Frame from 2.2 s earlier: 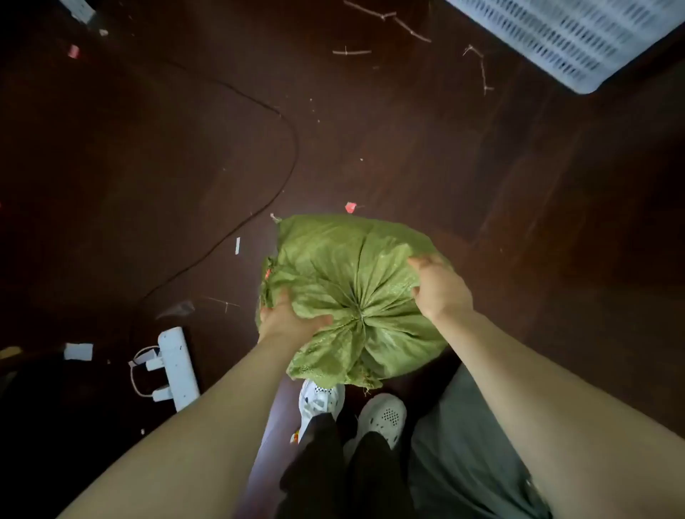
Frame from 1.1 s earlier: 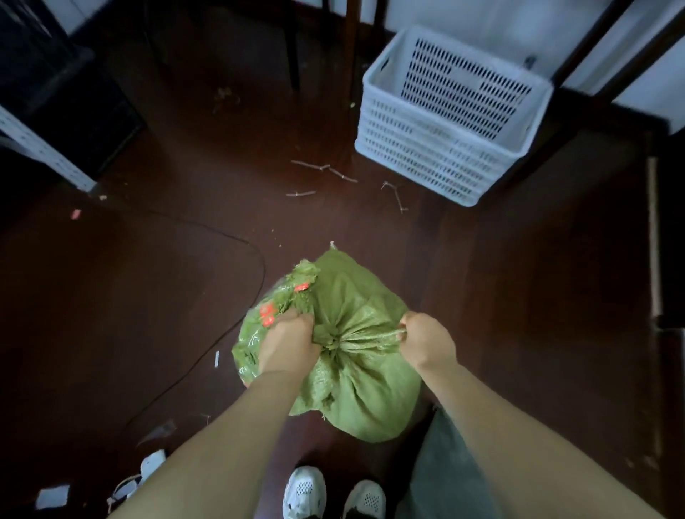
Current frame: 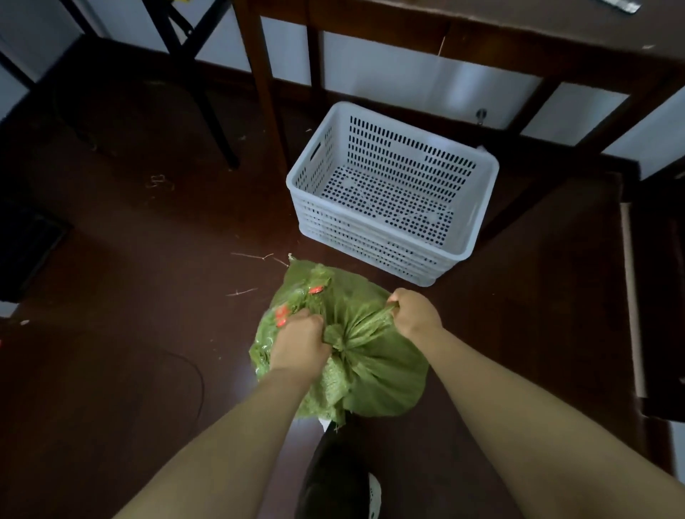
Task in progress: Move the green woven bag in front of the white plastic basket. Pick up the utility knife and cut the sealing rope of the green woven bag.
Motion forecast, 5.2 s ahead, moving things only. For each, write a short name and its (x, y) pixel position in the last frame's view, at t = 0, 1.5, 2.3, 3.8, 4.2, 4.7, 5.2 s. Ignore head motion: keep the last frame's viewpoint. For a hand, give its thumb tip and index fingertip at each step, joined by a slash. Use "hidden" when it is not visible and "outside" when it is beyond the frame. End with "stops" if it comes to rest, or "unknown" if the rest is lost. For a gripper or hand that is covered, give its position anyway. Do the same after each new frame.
green woven bag: (342, 342) (371, 289) stops
silver utility knife: (621, 4) (621, 4) (621, 4) outside (442, 62) (397, 142) (383, 211)
left hand: (315, 341)/(317, 339) (407, 199)/(414, 174) (614, 13)/outside outside (362, 38)/(398, 75) (326, 134)/(353, 164) (340, 208)/(350, 228)
right hand: (395, 306)/(388, 299) (419, 201)/(416, 197) (661, 9)/(644, 4) outside/(531, 4) (450, 84)/(440, 71) (407, 153)/(394, 153) (384, 221)/(375, 218)

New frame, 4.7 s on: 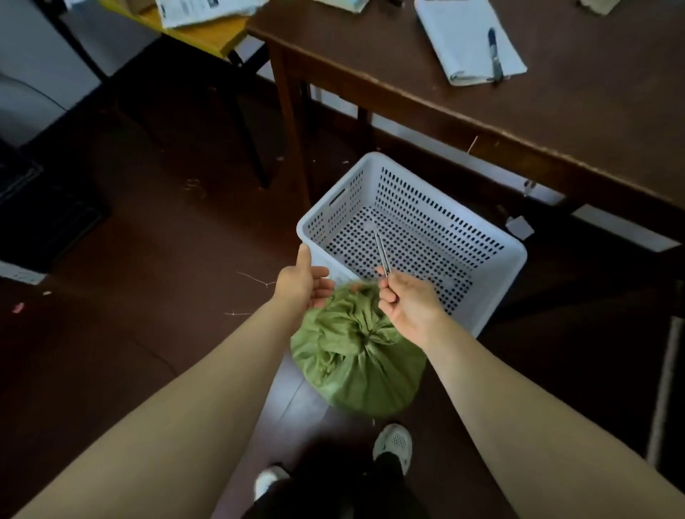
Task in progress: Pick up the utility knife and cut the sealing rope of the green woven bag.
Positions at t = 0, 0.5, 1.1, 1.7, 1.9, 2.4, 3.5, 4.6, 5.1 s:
green woven bag: (359, 351) (359, 351) (368, 344) (364, 337) (364, 331) (363, 338) stops
silver utility knife: (383, 260) (361, 307) (392, 319) (389, 346) (382, 345) (374, 345) (379, 343) (377, 359) (377, 364)
left hand: (304, 244)/(330, 274) (325, 291)/(331, 313) (368, 324)/(370, 299) (365, 340)/(375, 324) (360, 349)/(361, 317) (354, 330)/(361, 322) (365, 344)/(370, 328) (369, 347)/(365, 339) (363, 344)/(366, 334)
right hand: (389, 276)/(375, 274) (367, 316)/(358, 312) (394, 324)/(396, 315) (391, 342)/(386, 338) (382, 343)/(382, 336) (357, 351)/(370, 334) (375, 341)/(371, 342) (378, 350)/(371, 349) (377, 352)/(371, 352)

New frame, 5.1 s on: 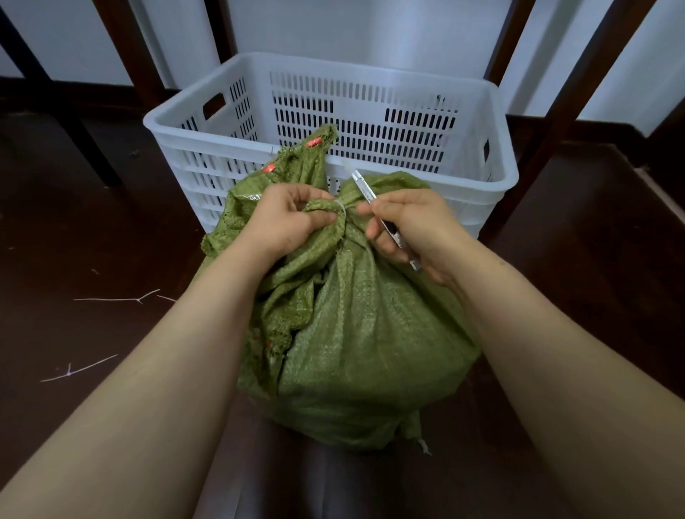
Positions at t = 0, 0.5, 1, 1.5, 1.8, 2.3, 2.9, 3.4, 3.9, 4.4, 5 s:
silver utility knife: (383, 218) (381, 232) (376, 241) (360, 239) (357, 236) (355, 227) (358, 215) (369, 206) (358, 215) (363, 208) (371, 221)
white sealing rope: (341, 208) (334, 195) (339, 193) (341, 191) (344, 193) (346, 191) (348, 188) (359, 184) (348, 196) (351, 195) (362, 203)
left hand: (335, 218)/(333, 201) (330, 207)/(327, 194) (335, 200)/(329, 193) (334, 194)/(330, 170) (334, 192)/(336, 185) (334, 193)/(333, 192) (330, 191)/(336, 181) (349, 192)/(350, 185) (328, 205)/(335, 202) (334, 206)/(341, 194) (344, 217)/(352, 207)
right hand: (371, 207)/(359, 215) (371, 235)/(364, 240) (366, 242)/(359, 248) (349, 237)/(349, 255) (357, 242)/(346, 251) (355, 230)/(343, 240) (360, 217)/(348, 236) (371, 211)/(366, 235) (361, 222)/(356, 245) (366, 214)/(362, 237) (375, 228)/(372, 247)

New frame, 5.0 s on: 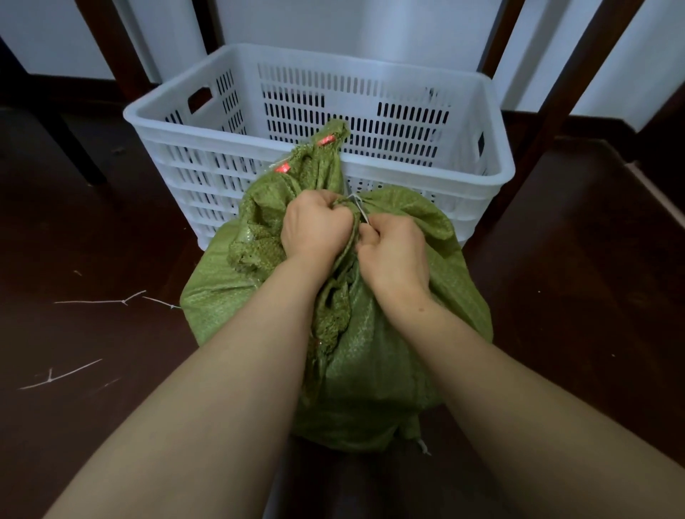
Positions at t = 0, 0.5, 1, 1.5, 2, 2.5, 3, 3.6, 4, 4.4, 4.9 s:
green woven bag: (340, 308) (340, 310) (340, 310) (338, 311) (326, 314) (317, 311) (351, 291) (360, 302) (355, 311) stops
silver utility knife: (364, 216) (391, 180) (384, 201) (387, 184) (388, 177) (391, 174) (421, 207) (450, 165) (420, 157) (417, 150) (442, 150)
white sealing rope: (354, 198) (339, 205) (323, 200) (347, 200) (322, 189) (99, 247) stops
left hand: (335, 213)/(344, 202) (329, 212)/(335, 208) (344, 193)/(344, 201) (341, 218)/(342, 194) (312, 201)/(319, 185) (256, 156)/(228, 181) (357, 147)/(331, 133) (302, 127)/(275, 120) (371, 167)/(374, 178) (343, 148)/(334, 139) (343, 154)/(333, 163)
right hand: (368, 223)/(365, 243) (385, 194)/(377, 220) (350, 225)/(363, 224) (366, 223)/(362, 199) (363, 219)/(360, 194) (375, 210)/(364, 194) (411, 86)/(407, 122) (410, 157)/(408, 168) (374, 161)/(383, 164) (385, 115)/(363, 134) (396, 146)/(395, 142)

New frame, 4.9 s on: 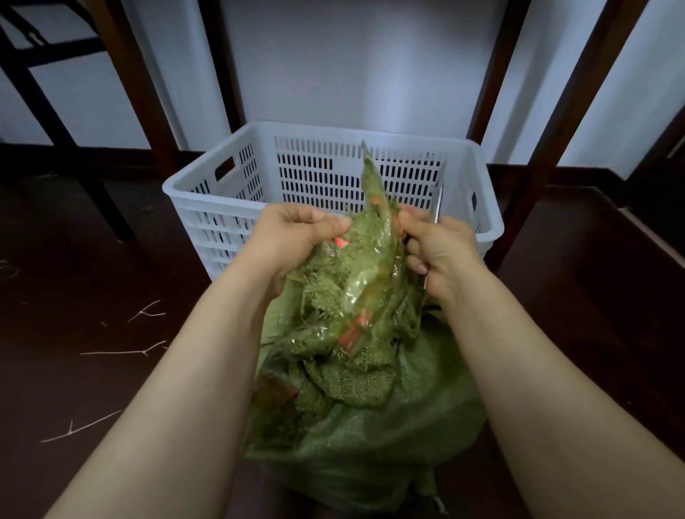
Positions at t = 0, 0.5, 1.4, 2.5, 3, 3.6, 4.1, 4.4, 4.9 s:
silver utility knife: (435, 219) (406, 221) (406, 189) (421, 186) (417, 183) (410, 176) (394, 189) (398, 204) (368, 180)
left hand: (351, 226)/(342, 233) (362, 238)/(364, 227) (375, 219)/(381, 214) (351, 213)/(320, 192) (368, 202)/(354, 210) (378, 212)/(377, 211) (362, 219)/(372, 223) (355, 197)/(354, 192) (330, 187)/(328, 189)
right hand: (395, 216)/(394, 213) (381, 215)/(372, 218) (374, 191)/(381, 214) (383, 211)/(376, 209) (380, 213)/(389, 211) (375, 218)/(378, 214) (363, 220)/(367, 224) (393, 188)/(369, 193) (374, 193)/(358, 203)

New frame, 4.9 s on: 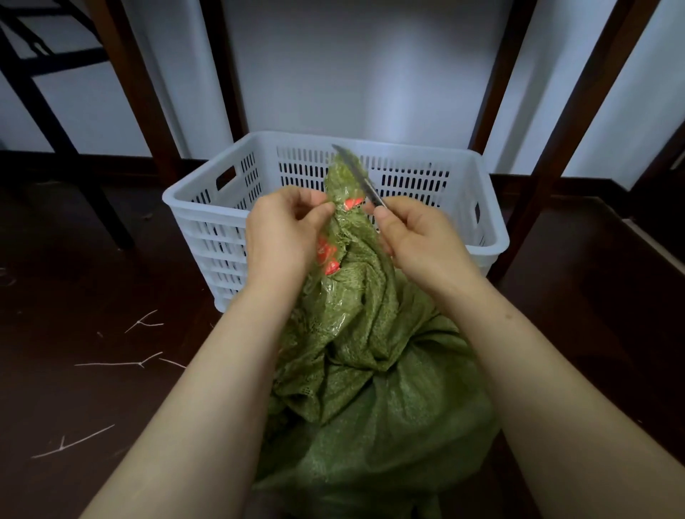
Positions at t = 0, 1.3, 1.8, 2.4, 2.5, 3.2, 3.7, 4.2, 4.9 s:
silver utility knife: (371, 194) (352, 214) (351, 224) (420, 210) (436, 203) (474, 220) (498, 230) (504, 226) (443, 201)
left hand: (331, 200)/(330, 202) (318, 199)/(320, 193) (314, 203)/(318, 196) (325, 216)/(326, 219) (343, 227)/(345, 228) (396, 235)/(396, 222) (353, 212)/(325, 191) (344, 197)/(310, 190) (385, 230)/(391, 207)
right hand: (377, 206)/(361, 217) (357, 216)/(371, 245) (356, 225)/(369, 252) (383, 218)/(396, 241) (394, 207)/(407, 225) (415, 237)/(419, 241) (463, 209)/(463, 229) (470, 207)/(467, 218) (395, 203)/(411, 210)

